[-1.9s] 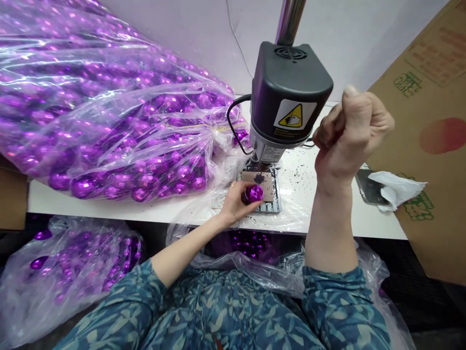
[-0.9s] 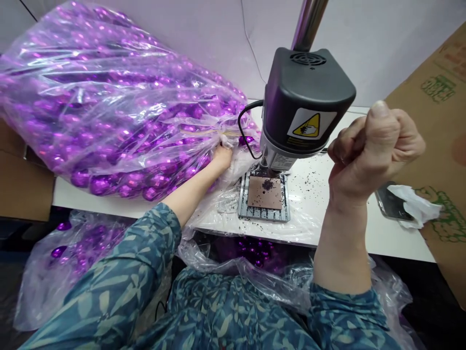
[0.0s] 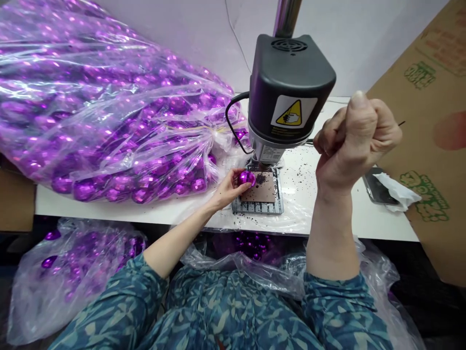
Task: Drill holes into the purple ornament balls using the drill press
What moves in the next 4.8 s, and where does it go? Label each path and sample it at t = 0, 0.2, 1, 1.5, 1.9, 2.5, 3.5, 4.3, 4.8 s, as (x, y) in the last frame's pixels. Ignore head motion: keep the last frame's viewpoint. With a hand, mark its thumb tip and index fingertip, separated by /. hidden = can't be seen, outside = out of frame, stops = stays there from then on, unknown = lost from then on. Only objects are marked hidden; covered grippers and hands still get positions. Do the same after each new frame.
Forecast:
drill press feed lever: (313, 142) (313, 141) (312, 142) (307, 150) (305, 153) (315, 138) (314, 137) (315, 139) (314, 140)
purple ornament ball: (247, 179) (251, 178) (259, 183) (259, 183) (259, 183) (253, 187) hidden hidden hidden
left hand: (251, 184)/(247, 170) (253, 181)/(251, 169) (262, 191)/(257, 175) (263, 191)/(257, 176) (263, 191)/(257, 176) (263, 194)/(254, 181) (224, 161)/(225, 156) (244, 169)/(249, 163) (251, 175)/(248, 163)
right hand: (359, 94)/(345, 141) (361, 96)/(345, 142) (358, 104)/(342, 149) (333, 155)/(335, 178) (322, 168)/(327, 186) (360, 58)/(349, 123) (360, 70)/(342, 127) (366, 73)/(342, 130) (371, 79)/(343, 132)

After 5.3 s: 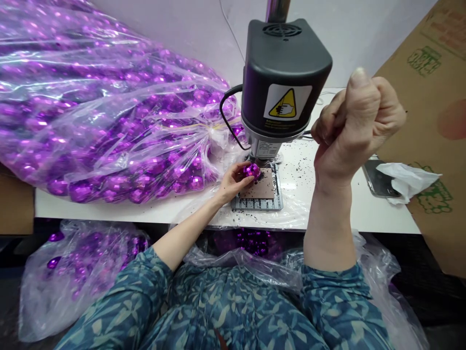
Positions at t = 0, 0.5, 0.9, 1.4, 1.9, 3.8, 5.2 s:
drill press feed lever: (311, 133) (310, 134) (307, 138) (303, 146) (310, 133) (312, 129) (310, 133)
purple ornament ball: (252, 172) (257, 178) (258, 180) (258, 179) (256, 180) hidden hidden
left hand: (254, 177)/(250, 164) (261, 188)/(256, 171) stops
right hand: (378, 67)/(343, 122) (379, 73)/(343, 126) (357, 102)/(333, 149) (325, 157)/(319, 178) (353, 69)/(339, 131) (354, 71)/(346, 129) (361, 76)/(340, 130)

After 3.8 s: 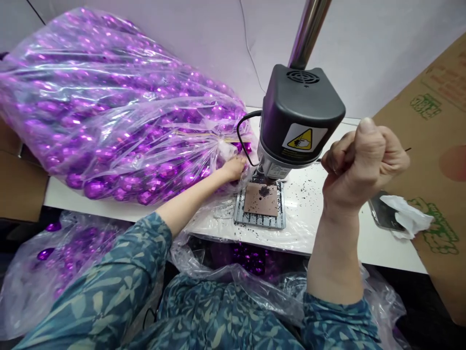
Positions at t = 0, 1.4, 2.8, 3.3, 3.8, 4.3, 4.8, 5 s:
drill press feed lever: (321, 160) (319, 164) (310, 176) (321, 161) (321, 161) (321, 163) stops
purple ornament ball: hidden (260, 193) (261, 196) (264, 251) hidden hidden hidden hidden
purple ornament ball: hidden (230, 176) (230, 176) (230, 176) (230, 172) (251, 189) (260, 193) (261, 196)
right hand: (362, 121)/(352, 164) (368, 127)/(347, 165) (325, 192)/(325, 208) (373, 106)/(350, 150) (367, 114)/(349, 158) (370, 118)/(351, 157) (375, 122)/(354, 158) (374, 127)/(354, 162)

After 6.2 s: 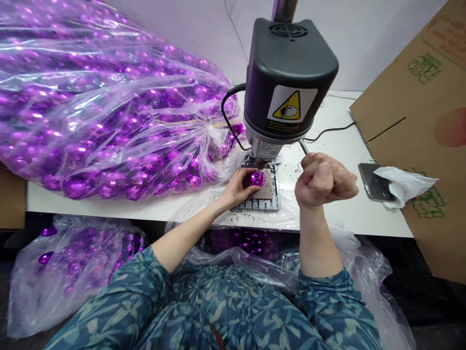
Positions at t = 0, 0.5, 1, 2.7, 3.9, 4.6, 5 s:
drill press feed lever: (304, 149) (311, 139) (314, 132) (314, 134) (313, 137) stops
purple ornament ball: (257, 179) (255, 179) (251, 246) hidden hidden hidden hidden
left hand: (259, 187)/(256, 171) (260, 185)/(253, 171) (258, 218)/(258, 211) unknown
right hand: (319, 165)/(320, 185) (351, 99)/(335, 148) (360, 55)/(353, 118) (366, 78)/(343, 133) (363, 89)/(339, 138) (364, 93)/(339, 142) (363, 93)/(339, 141)

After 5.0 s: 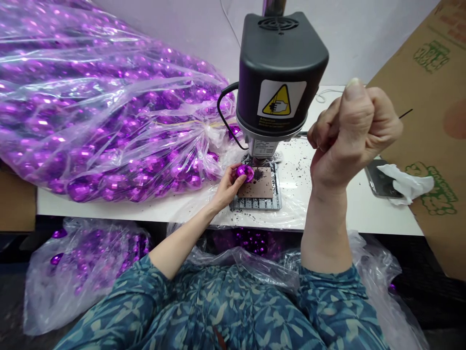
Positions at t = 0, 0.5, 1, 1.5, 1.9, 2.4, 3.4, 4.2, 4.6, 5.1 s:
drill press feed lever: (307, 134) (307, 134) (307, 135) (303, 141) (301, 146) (308, 125) (310, 132) stops
purple ornament ball: (245, 174) (252, 175) (257, 179) (257, 179) (257, 178) (264, 239) hidden hidden hidden hidden
purple ornament ball: (213, 157) (213, 157) (213, 157) (213, 157) (213, 157) (213, 157) (235, 176) (253, 176) (254, 178) (258, 179)
left hand: (248, 174)/(242, 165) (256, 181)/(251, 167) (261, 189)/(257, 171) (262, 188)/(256, 171) (262, 187)/(255, 171) (268, 254)/(271, 233) (237, 177)/(235, 165) (253, 184)/(251, 169) (255, 186)/(252, 170) (262, 187)/(257, 170)
right hand: (355, 84)/(335, 136) (357, 86)/(336, 137) (353, 97)/(333, 147) (330, 145)/(323, 173) (317, 157)/(315, 181) (360, 30)/(340, 109) (359, 64)/(340, 125) (364, 68)/(341, 124) (369, 71)/(340, 125) (380, 64)/(344, 127)

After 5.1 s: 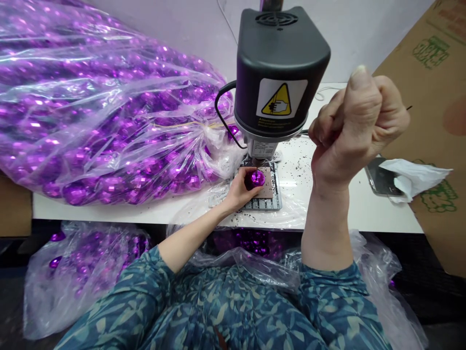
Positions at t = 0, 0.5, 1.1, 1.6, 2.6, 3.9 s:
drill press feed lever: (308, 132) (303, 140) (305, 139) (308, 123) (308, 126) (310, 130)
purple ornament ball: (257, 179) (256, 178) (255, 178) (256, 259) hidden hidden
purple ornament ball: hidden hidden hidden hidden (227, 152) (254, 178)
left hand: (262, 187)/(256, 170) (261, 187)/(254, 170) (261, 186)/(253, 170) (252, 216)/(253, 197) (229, 151)/(233, 145) (259, 188)/(254, 169)
right hand: (386, 60)/(345, 126) (341, 132)/(328, 169) (337, 122)/(327, 161) (355, 20)/(347, 100) (374, 34)/(340, 108) (385, 55)/(345, 120)

